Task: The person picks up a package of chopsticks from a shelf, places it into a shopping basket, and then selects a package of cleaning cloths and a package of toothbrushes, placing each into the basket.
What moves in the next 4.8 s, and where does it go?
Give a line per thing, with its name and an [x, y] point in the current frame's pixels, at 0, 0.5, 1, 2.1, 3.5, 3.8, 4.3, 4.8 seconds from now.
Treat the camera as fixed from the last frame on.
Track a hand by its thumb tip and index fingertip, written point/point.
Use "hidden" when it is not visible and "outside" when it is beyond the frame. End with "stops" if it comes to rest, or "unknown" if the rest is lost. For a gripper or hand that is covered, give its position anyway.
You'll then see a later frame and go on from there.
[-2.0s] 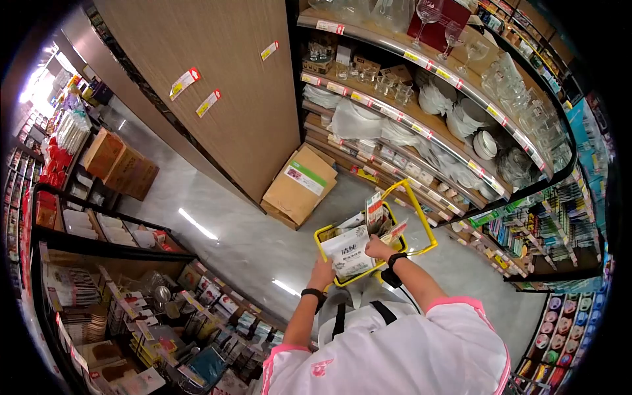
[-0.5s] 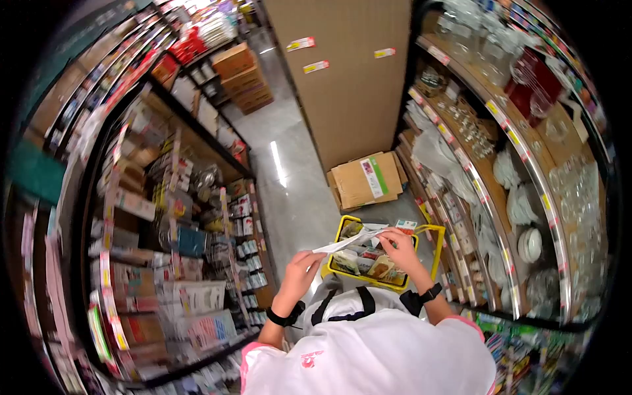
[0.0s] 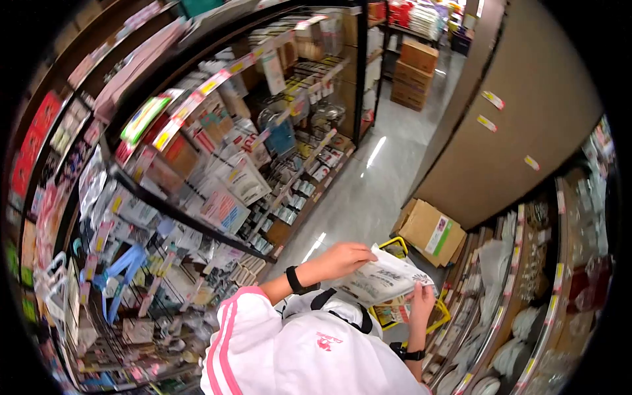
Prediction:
large flat white pack of cleaning cloths: [385, 278] [316, 231] [257, 209] [251, 191] [231, 171] [231, 171] hidden hidden
left hand: [366, 262]/[374, 258] [274, 234]/[279, 229] [224, 212]/[223, 200] [234, 196]/[235, 197] [223, 181]/[218, 183] [222, 178]/[217, 184] [226, 188]/[229, 193] [233, 191]/[229, 183]
right hand: [419, 282]/[414, 283] [350, 225]/[343, 229] [284, 191]/[278, 195] [258, 169]/[261, 171] [237, 154]/[236, 156] [234, 156]/[236, 160] [253, 165]/[253, 166] [321, 225]/[325, 227]

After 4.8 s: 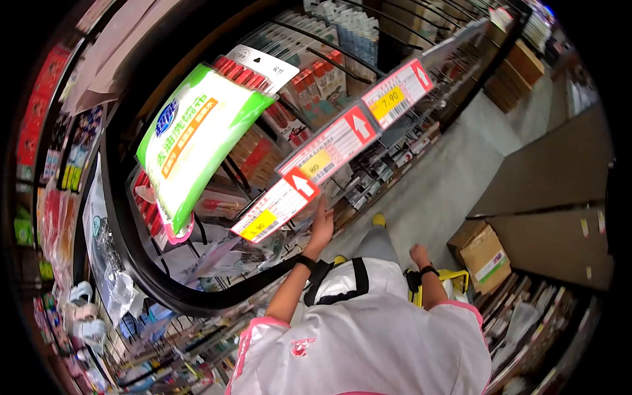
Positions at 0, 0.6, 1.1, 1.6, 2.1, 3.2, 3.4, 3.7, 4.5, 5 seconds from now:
small white pack of green and yellow scouring sponges: hidden [439, 293] [439, 293] [439, 293] [437, 297] [369, 334] [339, 354] [303, 367] [258, 337] [234, 317]
left hand: [331, 211]/[324, 195] [347, 242]/[349, 232] [372, 284]/[371, 277] [424, 303]/[428, 297] [442, 299]/[450, 296] [361, 348]/[358, 344] [328, 368]/[325, 365] [286, 383]/[284, 381] [223, 353]/[222, 351] [210, 335]/[211, 333]
right hand: [410, 249]/[412, 251] [387, 333]/[386, 334] [405, 341]/[404, 340] [446, 318]/[444, 318] [442, 314]/[445, 308] [383, 347]/[380, 342] [347, 365]/[349, 356] [302, 373]/[303, 369] [237, 327]/[240, 325] [231, 316]/[230, 311]

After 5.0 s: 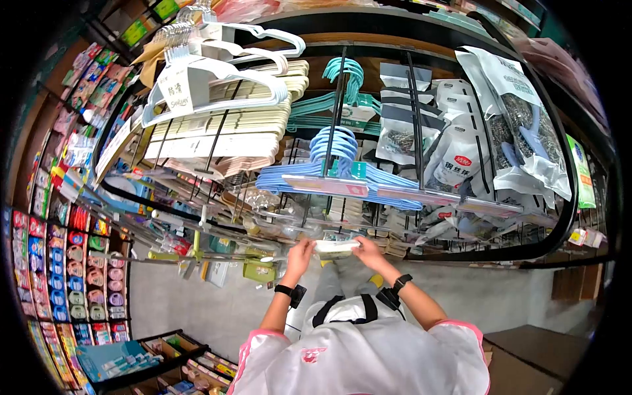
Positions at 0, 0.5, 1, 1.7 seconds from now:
small white pack of green and yellow scouring sponges: [335, 248] [332, 233] [334, 231] [337, 226]
left hand: [314, 244]/[313, 243] [308, 225]/[310, 222] [305, 225]/[309, 222] [307, 232]/[306, 217]
right hand: [352, 247]/[353, 241] [348, 225]/[351, 224] [337, 233]/[350, 226] [338, 235]/[342, 234]

